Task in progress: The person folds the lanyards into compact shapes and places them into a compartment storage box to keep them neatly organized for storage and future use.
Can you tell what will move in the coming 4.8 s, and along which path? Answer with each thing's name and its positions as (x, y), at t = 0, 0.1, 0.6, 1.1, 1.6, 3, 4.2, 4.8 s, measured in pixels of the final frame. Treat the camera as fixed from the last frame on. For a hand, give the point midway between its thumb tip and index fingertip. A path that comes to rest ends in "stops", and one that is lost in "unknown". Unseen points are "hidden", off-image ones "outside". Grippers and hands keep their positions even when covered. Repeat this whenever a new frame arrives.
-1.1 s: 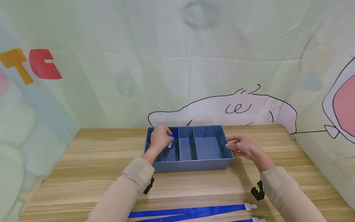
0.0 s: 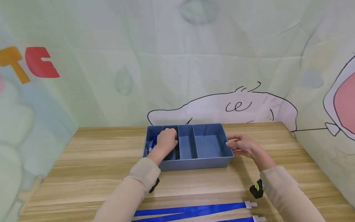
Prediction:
blue lanyard with white clip: (190, 210) (190, 210) (190, 210) (190, 210) (186, 211) (182, 205) (183, 188) (182, 186)
left hand: (169, 140) (170, 139) (145, 160) (126, 193) (130, 206) unknown
right hand: (218, 141) (218, 141) (225, 156) (227, 186) (223, 199) (238, 195) (243, 180) (244, 178)

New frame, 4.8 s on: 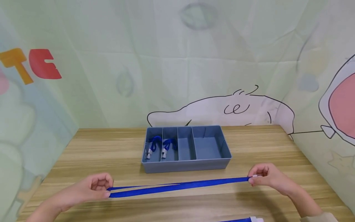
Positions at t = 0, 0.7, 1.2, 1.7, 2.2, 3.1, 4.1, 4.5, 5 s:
blue lanyard with white clip: (181, 186) (182, 185) (183, 182) (186, 178) (187, 176) (189, 183) (187, 182) (186, 183) (190, 180)
left hand: (106, 188) (111, 194) (112, 186) (112, 176) (117, 169) (146, 162) (178, 164) (181, 164) (181, 163)
right hand: (242, 179) (242, 175) (243, 174) (247, 174) (248, 163) (226, 156) (187, 165) (182, 164) (181, 158)

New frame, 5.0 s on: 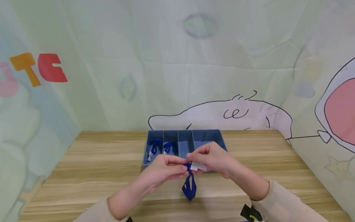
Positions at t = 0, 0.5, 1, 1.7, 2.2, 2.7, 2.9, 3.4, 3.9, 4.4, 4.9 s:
blue lanyard with white clip: (190, 181) (193, 181) (189, 172) (188, 165) (184, 169) (191, 162) (192, 165) (192, 167) (190, 164) (189, 161) (191, 161)
left hand: (182, 164) (183, 166) (179, 158) (175, 152) (162, 149) (160, 152) (160, 154) stops
right hand: (181, 159) (183, 151) (186, 160) (184, 183) (196, 190) (212, 177) (213, 174) (216, 176) (216, 172) (213, 167) (219, 165)

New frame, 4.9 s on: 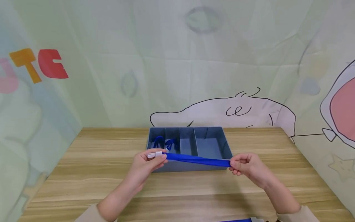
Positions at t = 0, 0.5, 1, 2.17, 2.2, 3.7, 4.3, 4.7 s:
blue lanyard with white clip: (194, 159) (192, 158) (194, 159) (190, 160) (190, 160) (189, 161) (191, 163) (192, 166)
left hand: (160, 153) (161, 151) (167, 151) (183, 154) (183, 155) (177, 155) stops
right hand: (222, 164) (219, 159) (216, 155) (186, 156) (186, 156) (189, 162) (190, 170) (191, 178)

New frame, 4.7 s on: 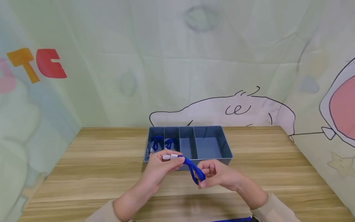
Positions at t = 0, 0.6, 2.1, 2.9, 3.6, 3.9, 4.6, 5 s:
left hand: (176, 156) (175, 158) (172, 158) (175, 162) (180, 165) (181, 163) stops
right hand: (191, 178) (194, 172) (197, 167) (199, 163) (203, 165) (205, 163) stops

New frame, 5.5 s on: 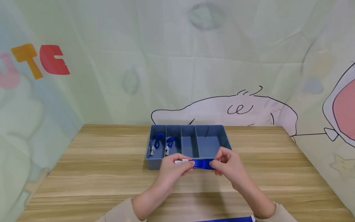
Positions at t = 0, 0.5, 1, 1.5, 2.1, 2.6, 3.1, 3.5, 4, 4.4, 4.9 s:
blue lanyard with white clip: (200, 163) (201, 163) (198, 161) (200, 161) (198, 164) (197, 168) (198, 170) (195, 166) (194, 165) (193, 165) (191, 162)
left hand: (187, 160) (193, 162) (193, 161) (192, 159) (188, 163) (187, 167) (187, 169) (185, 166) (184, 165) (183, 164) (182, 161)
right hand: (206, 161) (198, 162) (194, 160) (195, 156) (195, 163) (196, 166) (196, 166) (209, 151) (222, 138) (222, 140) (220, 142)

